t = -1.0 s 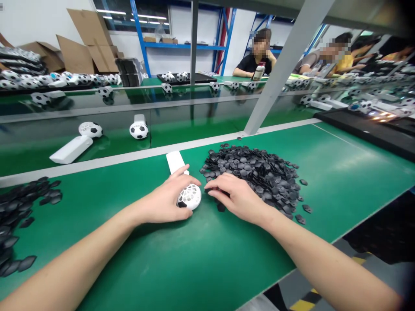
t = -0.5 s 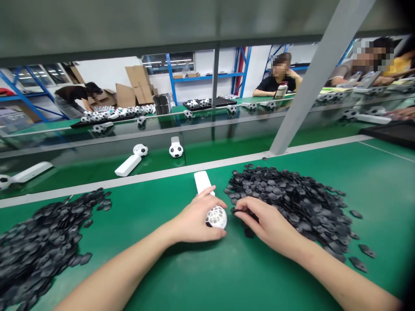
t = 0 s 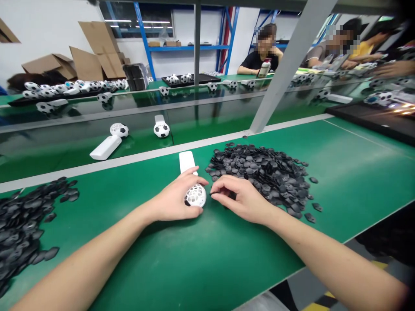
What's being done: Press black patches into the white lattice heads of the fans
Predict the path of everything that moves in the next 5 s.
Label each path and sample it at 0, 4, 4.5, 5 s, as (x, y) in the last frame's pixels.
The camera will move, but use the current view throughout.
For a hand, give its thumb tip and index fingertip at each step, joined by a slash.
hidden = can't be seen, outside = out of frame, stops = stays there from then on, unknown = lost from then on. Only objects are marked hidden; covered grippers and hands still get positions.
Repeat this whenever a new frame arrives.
white handheld fan with lattice head: (191, 181) (169, 187) (178, 191) (176, 187)
left hand: (198, 209)/(209, 188) (174, 216)/(175, 191) (176, 218)/(177, 190) (174, 213)/(173, 189)
right hand: (215, 195)/(213, 196) (234, 211)/(216, 207) unknown

